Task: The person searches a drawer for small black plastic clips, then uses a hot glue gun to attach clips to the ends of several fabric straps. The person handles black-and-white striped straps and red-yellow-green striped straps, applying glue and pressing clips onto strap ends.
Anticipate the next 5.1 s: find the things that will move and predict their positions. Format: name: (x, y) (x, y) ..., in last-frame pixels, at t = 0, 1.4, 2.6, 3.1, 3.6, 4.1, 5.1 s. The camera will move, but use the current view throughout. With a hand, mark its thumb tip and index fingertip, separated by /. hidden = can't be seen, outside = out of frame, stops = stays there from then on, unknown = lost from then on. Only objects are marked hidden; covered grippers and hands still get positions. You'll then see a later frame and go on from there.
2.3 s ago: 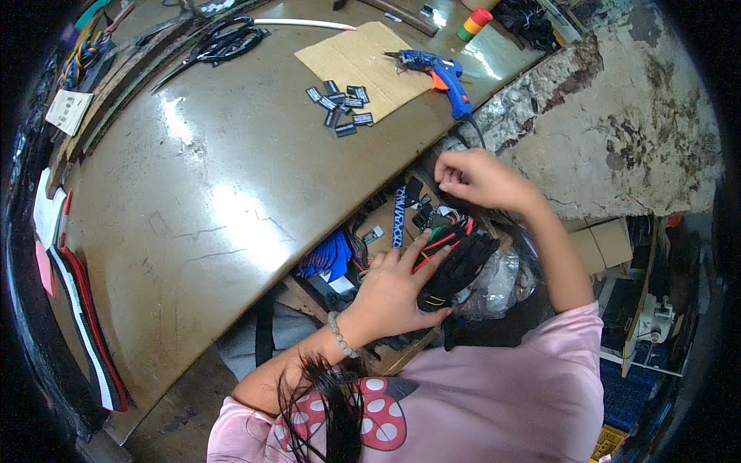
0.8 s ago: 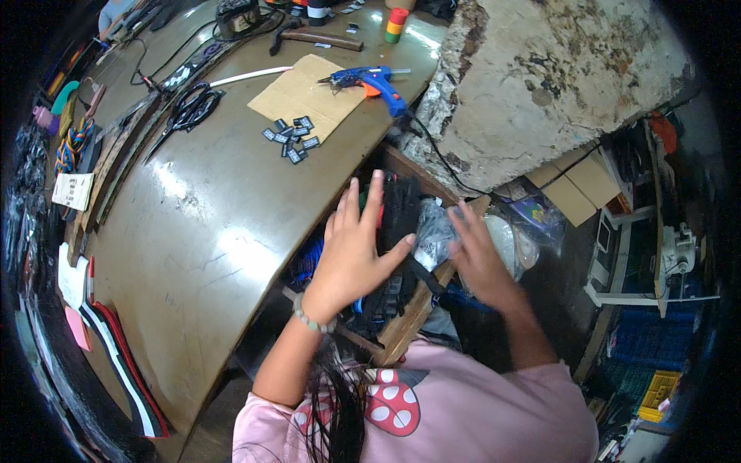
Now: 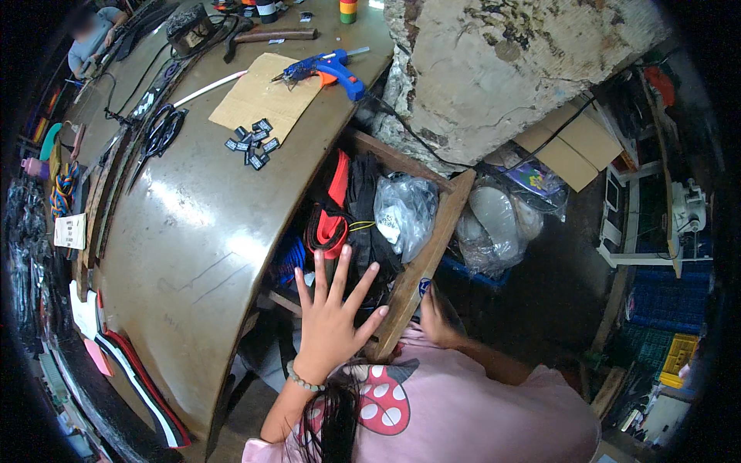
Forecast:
black scissors: (159, 135) (159, 135) (159, 135) (159, 135) (159, 138) (136, 212) (136, 212)
wooden drawer: (373, 237) (337, 220) hidden hidden hidden hidden hidden
stack of striped straps: (145, 388) (145, 388) (145, 388) (156, 369) (162, 354) (154, 342) (159, 338)
black-and-white striped strap: (139, 388) (139, 388) (139, 388) (151, 373) (155, 357) (146, 344) (150, 340)
small black label: hidden hidden hidden hidden (203, 230) (203, 230) (189, 273)
left hand: (381, 306)/(373, 264) (284, 319)/(281, 295) (167, 392)/(143, 390) (170, 369)/(135, 365) (176, 361)/(136, 346) (184, 318)/(154, 296) (183, 280)/(176, 264)
right hand: (428, 279)/(421, 266) (340, 266)/(344, 235) (192, 217)/(184, 192) (199, 137)/(189, 133) (181, 117)/(167, 114) (167, 148)/(166, 138) (335, 69)/(357, 69)

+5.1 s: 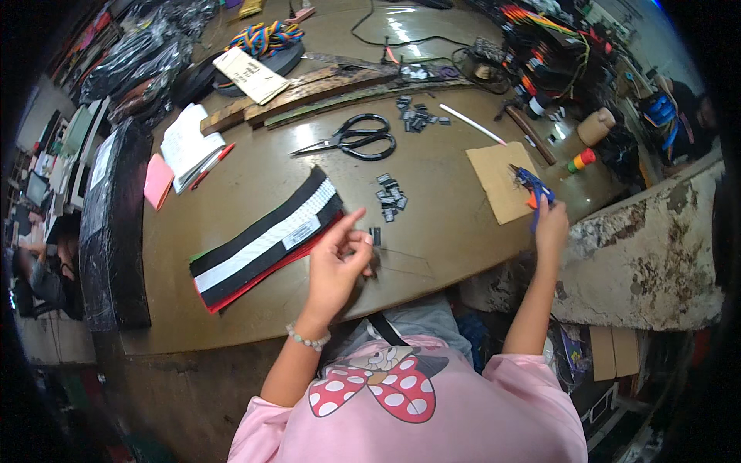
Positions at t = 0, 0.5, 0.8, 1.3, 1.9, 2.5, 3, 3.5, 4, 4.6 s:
blue hot glue gun: (536, 189) (529, 196) (449, 272) (424, 272) (534, 193) stops
black-and-white striped strap: (269, 241) (269, 241) (269, 241) (269, 241) (269, 241) (269, 241) (270, 235) (261, 242) (312, 279) (317, 274)
small black label: (374, 236) (369, 242) (367, 239) (371, 242) (376, 260) (368, 292) (360, 272) (262, 289) (329, 326) (333, 314)
left hand: (369, 238)/(366, 218) (362, 248)/(359, 232) (361, 245)/(352, 223) (363, 252)/(346, 219) (366, 264)/(349, 225) (352, 292)/(349, 246) (242, 289)/(237, 268) (231, 287)/(232, 275) (327, 342)/(291, 318) (325, 321)/(300, 304)
right hand: (544, 196)/(552, 205) (521, 207)/(537, 193) (439, 292)/(470, 257) (415, 294)/(444, 261) (523, 213)/(525, 227) (371, 290)/(365, 278) (374, 272)/(370, 265) (279, 292)/(275, 281) (345, 325)/(328, 321) (348, 311)/(335, 308)

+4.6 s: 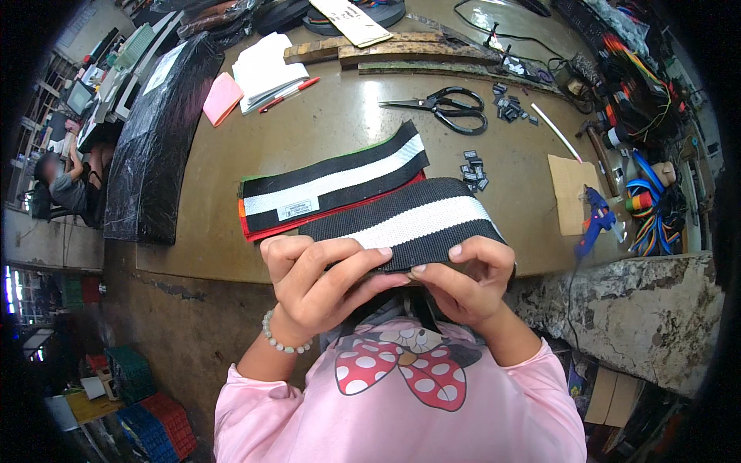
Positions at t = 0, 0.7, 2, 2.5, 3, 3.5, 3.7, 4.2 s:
black-and-white striped strap: (399, 227) (420, 234) (355, 225) (396, 216) stops
small black label: (405, 273) (399, 246) hidden hidden hidden hidden hidden hidden
small purple tape roll: hidden hidden (559, 73) (481, 75) (487, 52) (488, 54) (487, 53) (493, 51)
left hand: (391, 279)/(378, 254) (390, 257)/(384, 246) (344, 249)/(343, 233) (469, 79)/(461, 67) (481, 44)/(476, 43) (480, 48)/(473, 46) (478, 48)/(470, 46) (475, 38)/(463, 39)
right hand: (417, 275)/(413, 267) (412, 251)/(418, 227) (552, 68)/(556, 71) (480, 100)/(470, 99) (472, 125)/(480, 131) (467, 133)/(475, 134) (466, 134)/(476, 140) (473, 126)/(478, 129)

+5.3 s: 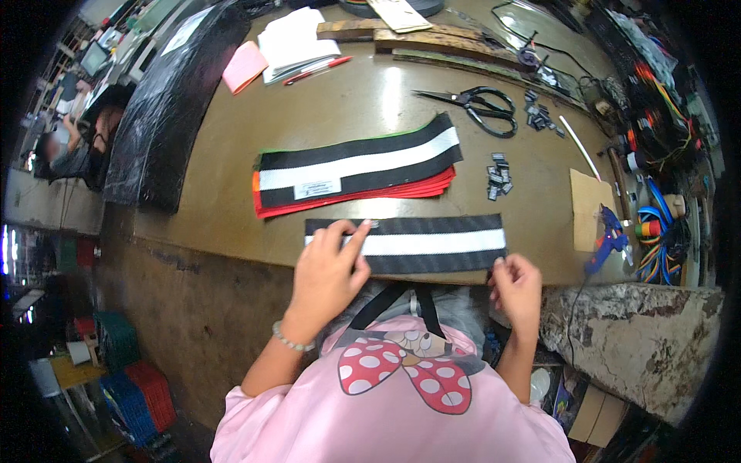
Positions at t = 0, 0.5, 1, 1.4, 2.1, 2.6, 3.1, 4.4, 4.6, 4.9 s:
blue hot glue gun: (611, 235) (611, 235) (608, 238) (609, 237) (537, 253) (610, 233) stops
black-and-white striped strap: (358, 164) (358, 164) (358, 164) (358, 164) (358, 164) (358, 164) (358, 164) (389, 186) (391, 208) (395, 213)
small black label: (372, 225) (365, 221) (357, 217) (357, 217) (357, 217) (357, 217) (357, 217) hidden hidden hidden
small black label: hidden hidden (476, 188) (466, 174) (473, 195) (483, 224) (475, 278) (402, 214) (400, 229) hidden
left hand: (357, 259)/(365, 223) (391, 232)/(398, 211) (478, 199)/(476, 186) (471, 178)/(467, 177) (476, 202)/(473, 200) (483, 223)/(484, 227) (472, 267)/(481, 280) (366, 196)/(372, 186) (387, 221)/(384, 204) (395, 234)/(396, 215)
right hand: (492, 255)/(494, 272) (470, 268)/(483, 288) (601, 248)/(609, 251) (599, 239)/(603, 241) (509, 269)/(549, 252) (603, 246)/(601, 257) (481, 273)/(479, 263) (431, 240)/(432, 219) (435, 250)/(433, 230) (436, 253)/(434, 235)

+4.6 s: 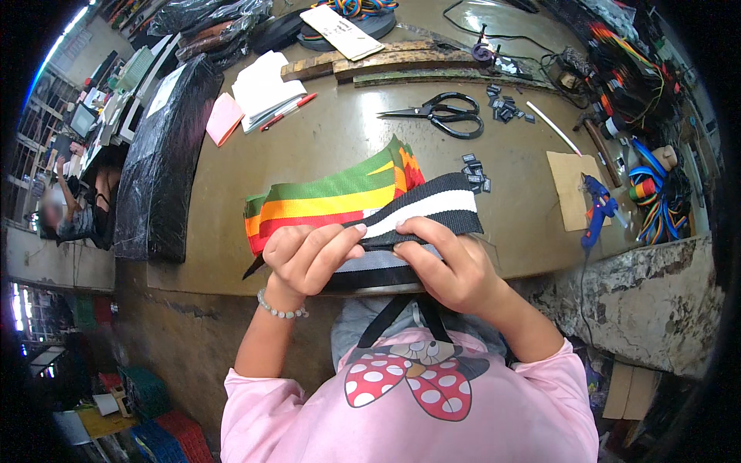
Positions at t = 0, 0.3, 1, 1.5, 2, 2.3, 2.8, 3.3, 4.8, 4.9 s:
pile of small black labels: (476, 174) (476, 174) (476, 174) (476, 174) (476, 174) (476, 174) (476, 174) (471, 174) (477, 196) (479, 196)
black-and-white striped strap: (376, 228) (380, 229) (371, 233) (371, 242) (370, 231) (376, 233) (388, 261) (363, 263) stops
small black label: (382, 247) hidden hidden hidden hidden hidden (398, 227) stops
left hand: (364, 242)/(357, 227) (376, 252)/(371, 235) (374, 257)/(372, 241) (367, 271)/(380, 254) (365, 252)/(359, 237) (328, 240)/(321, 231) (380, 285)/(366, 237) (357, 299)/(347, 250) stops
right hand: (413, 260)/(403, 242) (417, 262)/(409, 246) (413, 265)/(403, 256) (416, 277)/(413, 263) (409, 256)/(400, 238) (415, 241)/(428, 224) (457, 239)/(466, 237) (475, 193)/(477, 180) (478, 210)/(485, 193) (484, 208)/(489, 196)

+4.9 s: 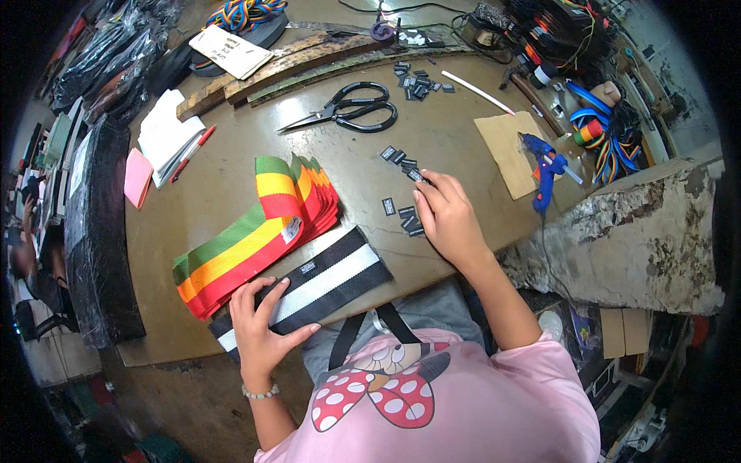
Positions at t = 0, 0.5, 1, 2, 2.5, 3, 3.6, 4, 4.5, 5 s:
blue hot glue gun: (545, 163) (545, 163) (545, 163) (545, 161) (534, 173) (510, 230) (473, 252) (541, 164) (543, 180) (543, 180)
pile of small black labels: (408, 189) (408, 169) stops
small black label: (388, 206) hidden hidden (421, 207) (411, 203) (400, 198) (408, 203) (411, 210) (410, 301) (343, 264)
left hand: (314, 326)/(283, 285) (328, 314)/(308, 272) (289, 263)/(281, 243) (423, 222)/(415, 212) (427, 211)/(421, 201) (395, 203)/(386, 181) (406, 212)/(384, 177) (404, 222)/(375, 175) (389, 304)/(388, 228) (257, 282)/(248, 257)
right hand: (416, 200)/(419, 185) (413, 226)/(401, 200) (381, 221)/(369, 195) (538, 165)/(544, 170) (527, 179)/(540, 171) (501, 248)/(529, 214) (452, 277)/(492, 247) (541, 168)/(545, 174) (410, 297)/(404, 282) (348, 268)/(342, 260)

